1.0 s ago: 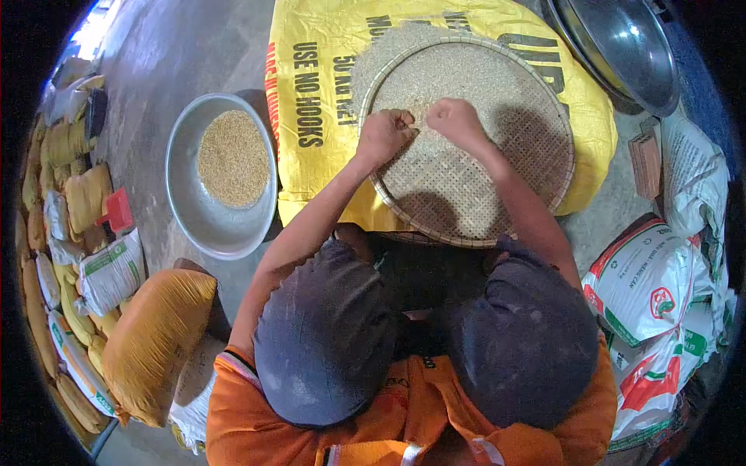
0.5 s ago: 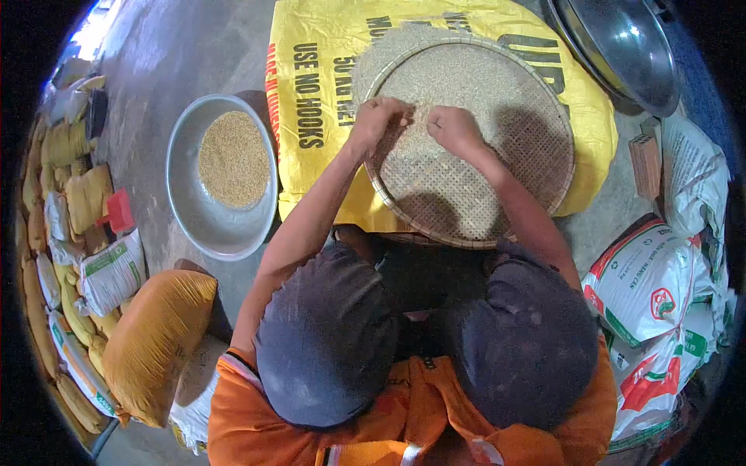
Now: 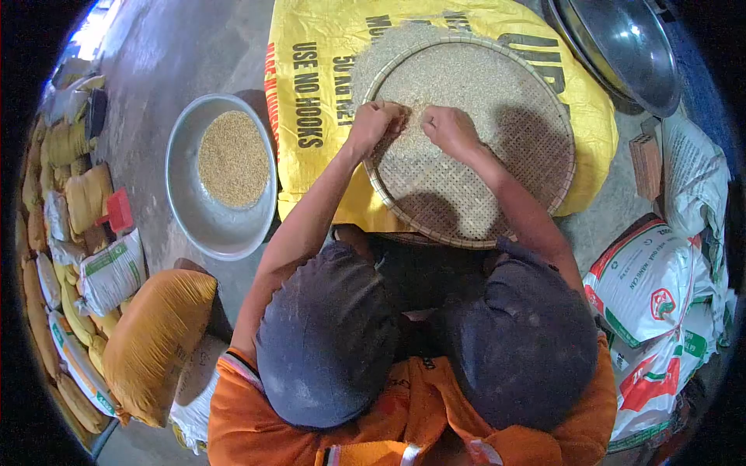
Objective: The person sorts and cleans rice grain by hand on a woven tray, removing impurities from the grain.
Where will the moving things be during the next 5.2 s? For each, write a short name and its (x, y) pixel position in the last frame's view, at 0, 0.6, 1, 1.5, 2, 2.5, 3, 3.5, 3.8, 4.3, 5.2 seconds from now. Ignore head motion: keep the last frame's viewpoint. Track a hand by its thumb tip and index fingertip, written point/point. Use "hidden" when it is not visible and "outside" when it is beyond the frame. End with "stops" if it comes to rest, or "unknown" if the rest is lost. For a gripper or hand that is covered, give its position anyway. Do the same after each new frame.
left hand: (399, 111)/(402, 118) (420, 114)/(412, 123) (398, 103)/(401, 114) (417, 126)/(410, 124) (414, 120)/(407, 116) (403, 107)/(405, 113) (423, 124)/(413, 117) (399, 100)/(401, 110) (404, 117)/(404, 121) (411, 130)/(406, 126) (411, 118)/(407, 108)
right hand: (429, 124)/(430, 122) (432, 117)/(433, 116) (442, 118)/(440, 120) (438, 116)/(438, 117) (439, 112)/(437, 116) (440, 118)/(443, 119) (437, 115)/(438, 117) (430, 116)/(432, 118) (430, 120)/(431, 122) (430, 115)/(430, 116) (437, 107)/(436, 112)

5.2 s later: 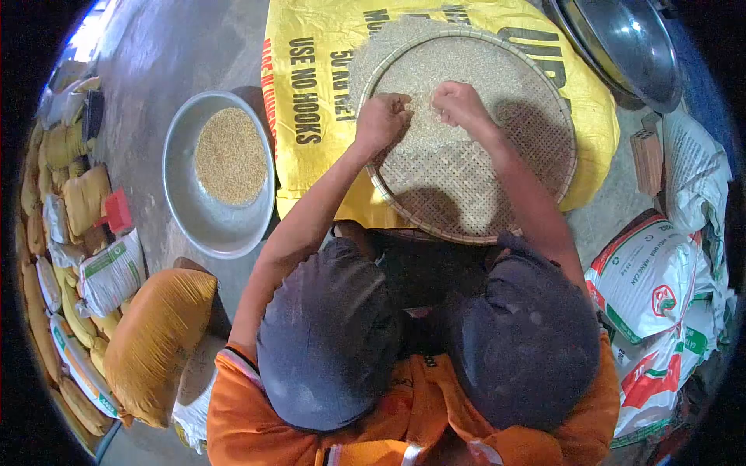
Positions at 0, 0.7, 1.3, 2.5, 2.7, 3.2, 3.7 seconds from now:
left hand: (411, 112)/(406, 103) (388, 94)/(398, 98) (407, 116)/(398, 113) (399, 96)/(399, 102) (385, 94)/(389, 101) (402, 125)/(390, 120) (371, 95)/(378, 105)
right hand: (437, 101)/(436, 107) (428, 101)/(427, 97) (419, 106)/(424, 104) (432, 106)/(434, 111) (427, 100)/(426, 102) (427, 105)/(424, 110) (426, 112)/(425, 112)

